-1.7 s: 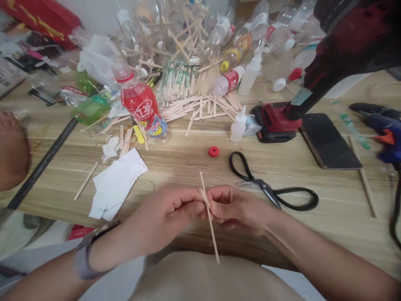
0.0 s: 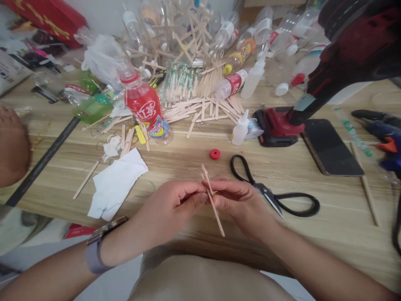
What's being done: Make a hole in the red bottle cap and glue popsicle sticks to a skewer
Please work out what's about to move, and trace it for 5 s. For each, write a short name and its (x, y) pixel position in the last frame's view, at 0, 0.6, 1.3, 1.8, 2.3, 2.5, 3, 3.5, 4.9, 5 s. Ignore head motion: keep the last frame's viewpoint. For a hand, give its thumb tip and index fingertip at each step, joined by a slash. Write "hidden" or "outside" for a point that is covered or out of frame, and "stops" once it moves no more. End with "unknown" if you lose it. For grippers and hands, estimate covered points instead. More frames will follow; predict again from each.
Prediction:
skewer with popsicle stick crosspiece: (210, 195) (210, 199) (192, 193) (195, 179) (199, 163) (196, 162) (202, 172) (204, 174) (209, 180) (209, 180)
single popsicle stick: (214, 205) (210, 192) (279, 138) (218, 177) stops
translucent white glue bottle: (241, 130) (241, 130) (241, 130) (241, 130) (240, 129) (247, 129) (251, 146) (254, 150) (251, 149) (249, 149)
left hand: (211, 194)/(210, 213) (210, 192)/(207, 212) (197, 194)/(196, 205) (204, 178)/(199, 191) (202, 162)/(201, 176) (199, 161)/(199, 175) (205, 171)/(204, 185) (208, 174)/(206, 187) (213, 181)/(211, 198) (214, 181)/(210, 198)
right hand: (210, 201)/(207, 185) (211, 197)/(201, 187) (256, 178)/(252, 161) (225, 169)/(221, 172) (234, 137)/(243, 127) (233, 139)/(245, 132) (259, 144)/(257, 139) (258, 145)/(257, 139) (263, 151)/(255, 131) (260, 151)/(254, 132)

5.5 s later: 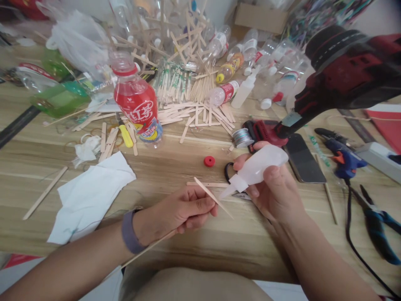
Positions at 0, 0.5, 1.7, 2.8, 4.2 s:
translucent white glue bottle: (259, 166) (262, 168) (273, 171) (279, 165) (279, 166)
right hand: (270, 165)/(256, 146) (271, 168)/(258, 149) (290, 162)/(277, 149) (291, 165)/(277, 145) (295, 157)/(285, 148)

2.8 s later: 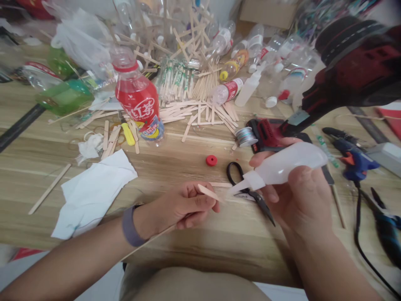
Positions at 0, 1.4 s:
right hand: (298, 165)/(283, 144) (303, 157)/(292, 147)

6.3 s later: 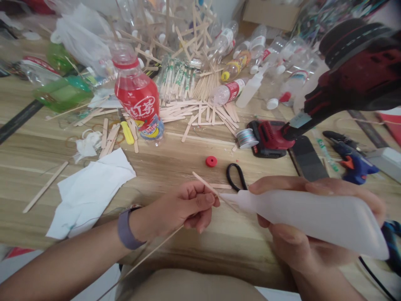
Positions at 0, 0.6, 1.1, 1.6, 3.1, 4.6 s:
skewer with popsicle stick crosspiece: (215, 192) (218, 195) (219, 197) (220, 201) (218, 198) (219, 191)
translucent white glue bottle: hidden hidden (303, 194) (300, 188) (297, 185) (277, 172)
left hand: (221, 193)/(212, 210) (220, 195)/(216, 210) (220, 195)/(217, 212) (219, 196)/(216, 213) (219, 197)/(212, 214) (224, 198)/(216, 203)

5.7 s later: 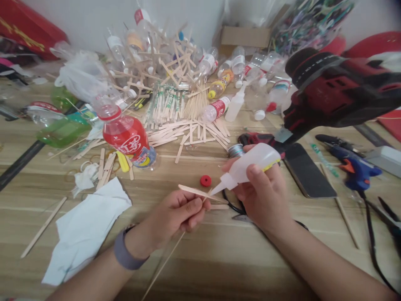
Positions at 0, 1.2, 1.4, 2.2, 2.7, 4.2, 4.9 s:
skewer with popsicle stick crosspiece: (203, 195) (206, 202) (207, 202) (202, 201) (206, 203) (207, 204) (203, 200)
left hand: (206, 198)/(207, 211) (205, 204)/(200, 212) (205, 204)/(200, 212) (202, 204)/(203, 217) stops
right hand: (247, 160)/(249, 152) (240, 171)/(241, 157) (240, 169)/(242, 158) (242, 170)/(243, 157) (245, 168)/(243, 161) (243, 175)/(247, 159) (247, 173)/(252, 158)

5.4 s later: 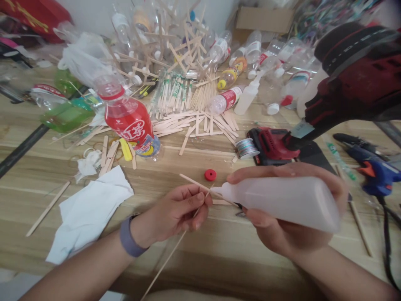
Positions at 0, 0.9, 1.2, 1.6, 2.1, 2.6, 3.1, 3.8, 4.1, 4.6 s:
right hand: (246, 214)/(280, 177) (240, 208)/(280, 171) (240, 204)/(278, 169) (240, 208)/(277, 168) (241, 205)/(280, 167) (242, 205)/(282, 167) (240, 202)/(281, 167) (239, 205)/(279, 173) (238, 203)/(275, 170) (237, 208)/(277, 171)

